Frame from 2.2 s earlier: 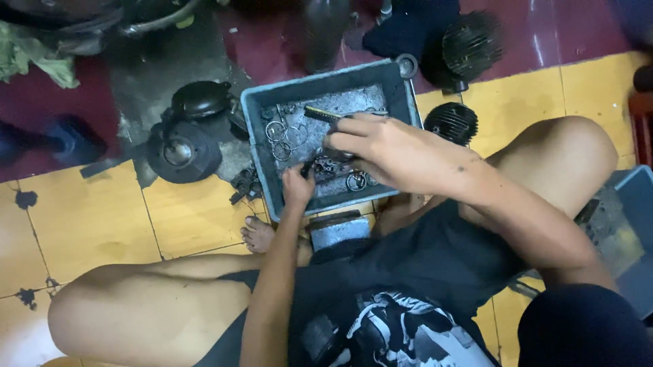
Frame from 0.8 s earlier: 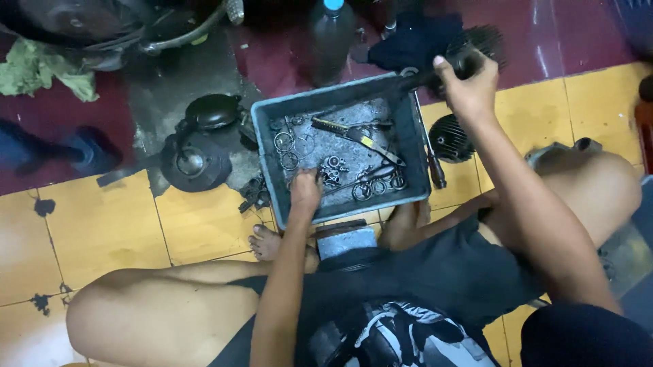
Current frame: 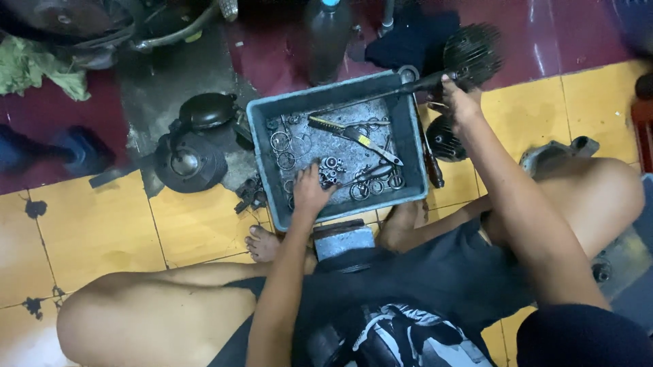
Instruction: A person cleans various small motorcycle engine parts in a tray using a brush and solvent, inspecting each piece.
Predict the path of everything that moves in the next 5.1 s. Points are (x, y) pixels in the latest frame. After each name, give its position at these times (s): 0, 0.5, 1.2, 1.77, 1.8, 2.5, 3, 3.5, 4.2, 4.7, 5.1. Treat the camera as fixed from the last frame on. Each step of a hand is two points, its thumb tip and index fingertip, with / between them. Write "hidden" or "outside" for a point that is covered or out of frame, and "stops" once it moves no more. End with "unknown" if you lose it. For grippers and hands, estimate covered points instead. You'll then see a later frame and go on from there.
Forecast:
long black-handled screwdriver: (380, 95) (358, 98) (365, 95) (363, 97) (362, 98) (367, 97) stops
left hand: (337, 187)/(317, 166) (339, 187)/(315, 166) (335, 183)/(310, 168) (333, 185)/(303, 161) (332, 186)/(302, 160) (315, 186)/(309, 170) (314, 181)/(306, 169) (316, 187)/(311, 181) (313, 194)/(313, 186) (317, 192)/(303, 176) (316, 187)/(294, 174)
right hand: (442, 72)/(449, 77) (422, 87)/(435, 81) (414, 104)/(406, 76) (399, 107)/(402, 78) (399, 108)/(402, 78) (369, 111)/(374, 89) (369, 116)/(368, 110) (360, 134)/(358, 128) (342, 185)/(342, 161) (321, 186)/(328, 172) (325, 181)/(328, 168)

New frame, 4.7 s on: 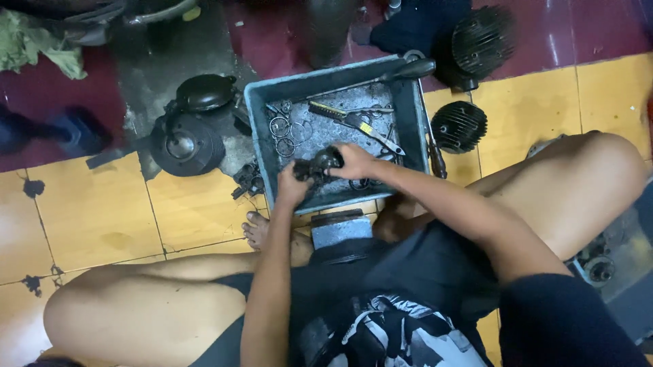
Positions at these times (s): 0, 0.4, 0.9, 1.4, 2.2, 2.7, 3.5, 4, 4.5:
grimy metal carburetor body: (320, 165) (321, 163) (327, 163) (331, 161) (329, 159) (331, 158) (327, 151) (329, 152) (318, 143)
left hand: (317, 181)/(303, 165) (315, 176)/(294, 162) (306, 163)/(305, 165) (308, 161)/(302, 163) (324, 173)/(316, 160) (326, 171)/(307, 146) (326, 171)/(314, 150) (324, 177)/(311, 151) (296, 153)/(297, 152)
right hand: (320, 174)/(328, 161) (325, 170)/(328, 156) (341, 154)/(342, 143) (341, 148)/(342, 142) (341, 167)/(333, 146) (340, 166)/(342, 154) (340, 165)/(339, 141) (339, 164)/(339, 144) (324, 154)/(327, 121)

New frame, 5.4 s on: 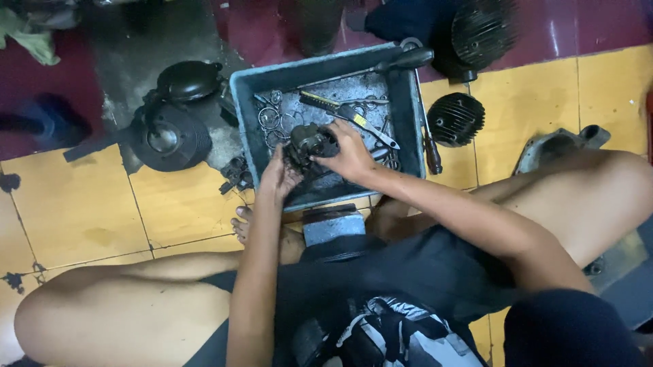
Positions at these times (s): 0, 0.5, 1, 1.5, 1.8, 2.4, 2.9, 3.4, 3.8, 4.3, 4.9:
grimy metal carburetor body: (308, 147) (306, 144) (308, 153) (317, 157) (330, 150) (332, 152) (324, 150) (325, 151) (322, 155) (315, 160) (317, 150)
left hand: (278, 145)/(293, 152) (273, 144)/(284, 153) (294, 144)/(314, 150) (298, 153)/(294, 143) (316, 165)/(315, 157) (309, 155)/(308, 153) (321, 154)/(296, 144) (325, 160)/(301, 148) (320, 164)/(299, 151) (317, 169)/(307, 155) (323, 158)/(297, 146)
right hand: (313, 159)/(320, 131) (317, 160)/(313, 121) (315, 152)/(310, 133) (332, 150)/(334, 135) (339, 143)/(343, 134) (340, 145)/(339, 143) (340, 144)/(337, 141) (337, 153)/(337, 149) (336, 131)/(337, 131) (281, 105)/(274, 98) (282, 103)/(291, 83)

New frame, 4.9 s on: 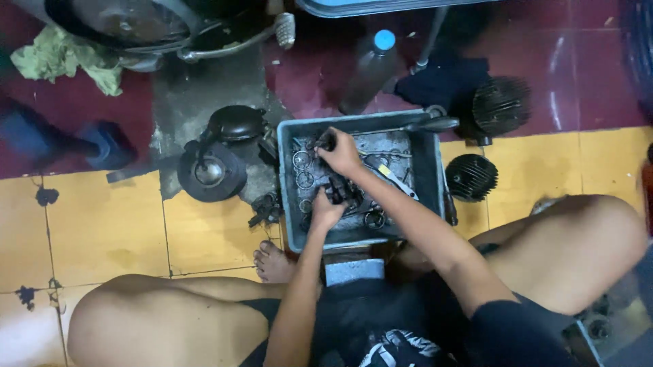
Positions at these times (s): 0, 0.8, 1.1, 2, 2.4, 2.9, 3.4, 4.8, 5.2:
grimy metal carburetor body: (342, 191) (356, 199) stops
dark-handled paintbrush: hidden hidden hidden hidden (392, 193) (403, 138) (429, 127) (422, 145) (427, 134)
small metal rod-like part: (321, 146) (354, 144) (353, 146) (334, 137) (336, 136) (326, 134) (320, 140) (327, 144) (330, 143)
left hand: (348, 199)/(323, 185) (351, 155)/(348, 127) (342, 155)/(341, 138) (332, 144)/(325, 127) (337, 148)/(320, 133) (318, 135)/(317, 124) (321, 142)/(319, 135) (332, 141)/(326, 133) (329, 139)/(324, 133)
right hand: (318, 147)/(327, 130) (365, 148)/(363, 128) (375, 155)/(371, 136) (392, 184)/(392, 182) (395, 190)/(394, 184) (416, 148)/(420, 135) (442, 132)/(447, 121) (434, 151)/(430, 145) (429, 138)/(438, 143)

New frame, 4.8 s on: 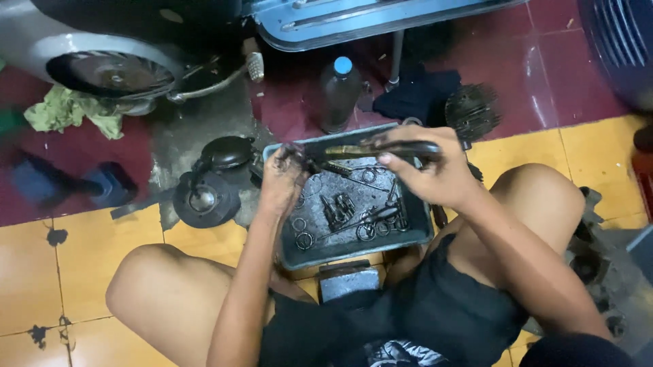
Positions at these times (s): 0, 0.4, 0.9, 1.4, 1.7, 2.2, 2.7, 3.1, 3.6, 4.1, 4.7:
dark-handled paintbrush: (369, 151) (375, 140) (350, 143) (352, 152) (353, 145) (375, 130) (372, 137) (363, 145) (360, 151) (381, 120) (370, 138)
right hand: (380, 155)/(377, 150) (376, 144)/(386, 147) (358, 151)/(356, 147) (360, 152)/(357, 150) (363, 153)/(364, 148) (387, 126)/(387, 123) (376, 141)/(378, 139) (370, 148)/(372, 147) (369, 154)/(368, 154) (387, 125)/(388, 123) (379, 142)/(381, 143)

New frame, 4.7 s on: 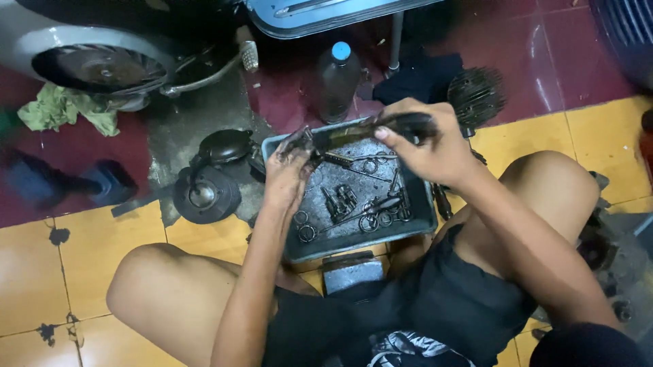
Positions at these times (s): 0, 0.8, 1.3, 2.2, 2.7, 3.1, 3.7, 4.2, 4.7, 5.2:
dark-handled paintbrush: (369, 129) (378, 132) (398, 119) (391, 112) (383, 130) (381, 126) (382, 159) (389, 157) stops
small metal rod-like part: (311, 149) (314, 153) (323, 151) (322, 150) (319, 155) (323, 156) (321, 170) (328, 183) (321, 194) hidden
left hand: (309, 153)/(301, 136) (311, 158)/(304, 133) (318, 157)/(287, 129) (316, 163)/(278, 140) (325, 160)/(286, 138) (322, 165)/(285, 140) (318, 176)/(302, 154) (325, 191)/(314, 163) (324, 199)/(312, 175) (344, 213)/(336, 201)
right hand: (378, 133)/(381, 134) (378, 140)/(379, 131) (397, 126)/(397, 120) (389, 112)/(388, 112) (385, 129)/(385, 132) (385, 126)/(385, 126) (385, 158)/(387, 149) (353, 181)/(351, 162) (352, 183)/(353, 175) (361, 196)/(360, 190)

